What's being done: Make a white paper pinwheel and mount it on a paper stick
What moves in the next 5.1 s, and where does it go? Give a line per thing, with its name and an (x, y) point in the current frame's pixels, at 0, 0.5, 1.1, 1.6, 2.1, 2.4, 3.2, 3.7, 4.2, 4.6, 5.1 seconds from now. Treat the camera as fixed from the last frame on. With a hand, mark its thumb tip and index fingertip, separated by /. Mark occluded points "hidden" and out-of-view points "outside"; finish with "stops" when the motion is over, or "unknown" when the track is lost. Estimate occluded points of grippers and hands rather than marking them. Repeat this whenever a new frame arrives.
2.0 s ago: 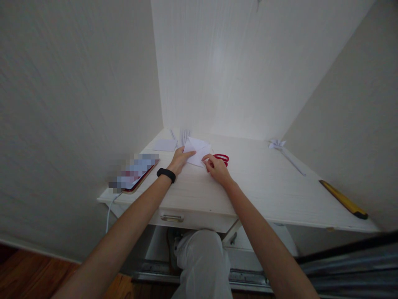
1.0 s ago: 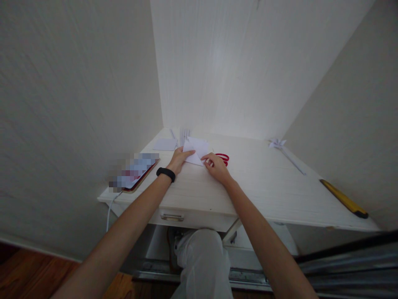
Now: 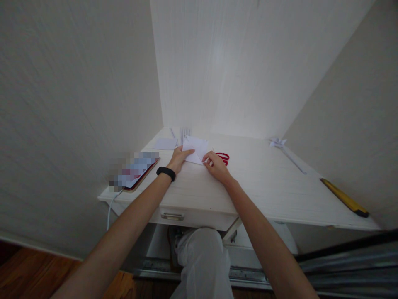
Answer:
white paper square with cut corners: (196, 150) (195, 150) (194, 150) (197, 151) (200, 154) (202, 156) (203, 156) (201, 154) (199, 150) (198, 149) (202, 152)
left hand: (196, 150)/(194, 148) (196, 150)/(194, 147) (196, 151)/(194, 149) (197, 153)/(196, 149) (202, 156)/(201, 151) (203, 157)/(203, 152) (204, 158)/(203, 154) (201, 153)/(201, 149) (198, 149)/(197, 145) (198, 149)/(196, 145) (201, 151)/(199, 148)
right hand: (206, 163)/(203, 162) (205, 162)/(204, 162) (203, 162)/(202, 161) (204, 160)/(202, 160) (205, 159)/(205, 159) (205, 159)/(206, 158) (205, 159)/(208, 157) (207, 155)/(210, 154) (213, 154)/(214, 149) (203, 160)/(204, 152) (205, 157)/(204, 153)

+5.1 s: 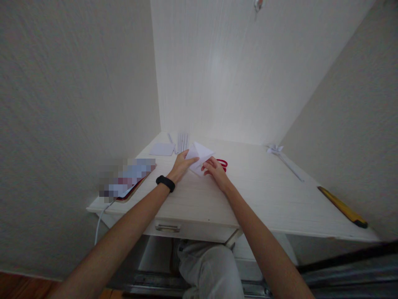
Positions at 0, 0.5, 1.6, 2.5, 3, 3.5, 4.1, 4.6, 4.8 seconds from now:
white paper square with cut corners: (200, 159) (199, 160) (200, 161) (201, 162) (200, 162) (200, 162) (196, 159) (191, 158) (191, 158)
left hand: (199, 158)/(198, 155) (199, 160)/(197, 156) (199, 160)/(198, 156) (201, 163)/(199, 158) (201, 163)/(199, 158) (201, 163)/(200, 158) (197, 160)/(195, 156) (192, 157)/(190, 152) (194, 158)/(193, 154)
right hand: (203, 164)/(203, 161) (198, 170)/(199, 162) (205, 161)/(204, 162) (205, 161)/(203, 160) (204, 161)/(203, 160) (204, 161)/(203, 160) (204, 161)/(205, 160) (197, 169)/(199, 163) (195, 173)/(196, 169)

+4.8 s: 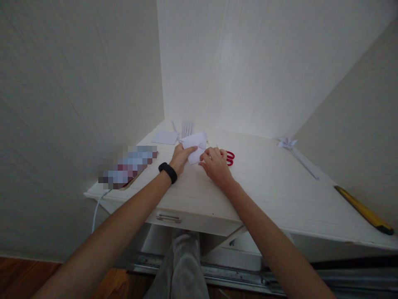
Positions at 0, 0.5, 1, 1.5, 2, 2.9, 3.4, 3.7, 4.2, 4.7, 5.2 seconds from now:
white paper square with cut corners: (196, 147) (199, 147) (201, 149) (203, 149) (204, 149) (204, 149) (203, 148) (205, 149) (206, 150) (200, 146) (200, 145)
left hand: (199, 147)/(197, 143) (201, 149)/(200, 144) (203, 150)/(202, 145) (204, 151)/(202, 146) (204, 151)/(202, 147) (205, 151)/(201, 147) (205, 150)/(201, 146) (206, 151)/(203, 146) (207, 151)/(203, 146) (200, 146)/(197, 142) (202, 147)/(201, 142)
right hand: (200, 163)/(201, 159) (199, 162)/(202, 158) (206, 155)/(206, 157) (207, 155)/(208, 159) (207, 155)/(208, 160) (205, 155)/(208, 160) (212, 151)/(214, 151) (208, 152)/(211, 150) (210, 151)/(209, 152) (204, 157)/(212, 145) (200, 160)/(202, 157)

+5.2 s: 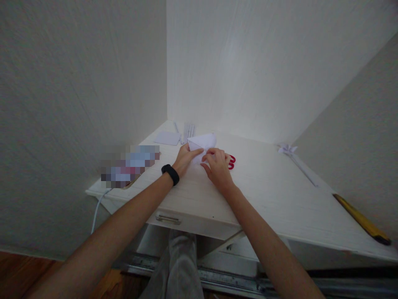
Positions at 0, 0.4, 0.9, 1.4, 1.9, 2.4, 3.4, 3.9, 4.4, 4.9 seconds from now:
white paper square with cut corners: (202, 148) (205, 149) (206, 150) (207, 151) (207, 151) (207, 151) (208, 153) (209, 153) (208, 153) (202, 149)
right hand: (201, 163)/(203, 160) (208, 157)/(208, 158) (209, 155)/(210, 159) (209, 156)/(211, 160) (208, 156)/(211, 160) (210, 154)/(212, 160) (212, 154)/(213, 155) (212, 153)/(213, 156) unknown

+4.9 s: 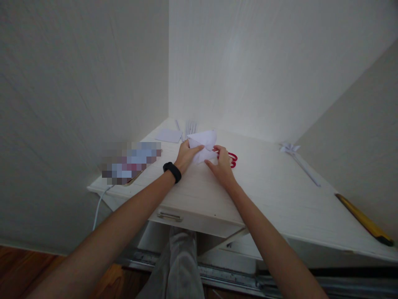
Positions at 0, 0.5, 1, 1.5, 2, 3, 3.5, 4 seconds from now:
left hand: (205, 146)/(201, 141) (206, 147)/(203, 142) (208, 149)/(205, 143) (207, 149)/(204, 143) (210, 152)/(206, 148) stops
right hand: (207, 160)/(214, 147) (204, 158)/(212, 148) (210, 154)/(217, 151) (212, 153)/(213, 153) (213, 152)/(213, 154) (213, 153)/(214, 155) (213, 153)/(215, 156) (218, 149)/(224, 148)

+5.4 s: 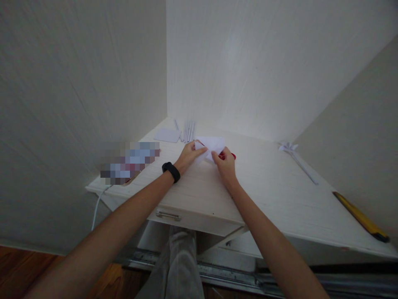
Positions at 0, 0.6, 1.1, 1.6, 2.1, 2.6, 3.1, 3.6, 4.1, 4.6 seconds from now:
left hand: (209, 149)/(206, 147) (208, 150)/(206, 147) (198, 136)/(205, 145) (203, 140)/(208, 145) (207, 145)/(208, 148) (196, 137)/(208, 145) (206, 145)/(211, 148) (207, 142)/(210, 149) (201, 140)/(207, 148) (203, 141)/(209, 147)

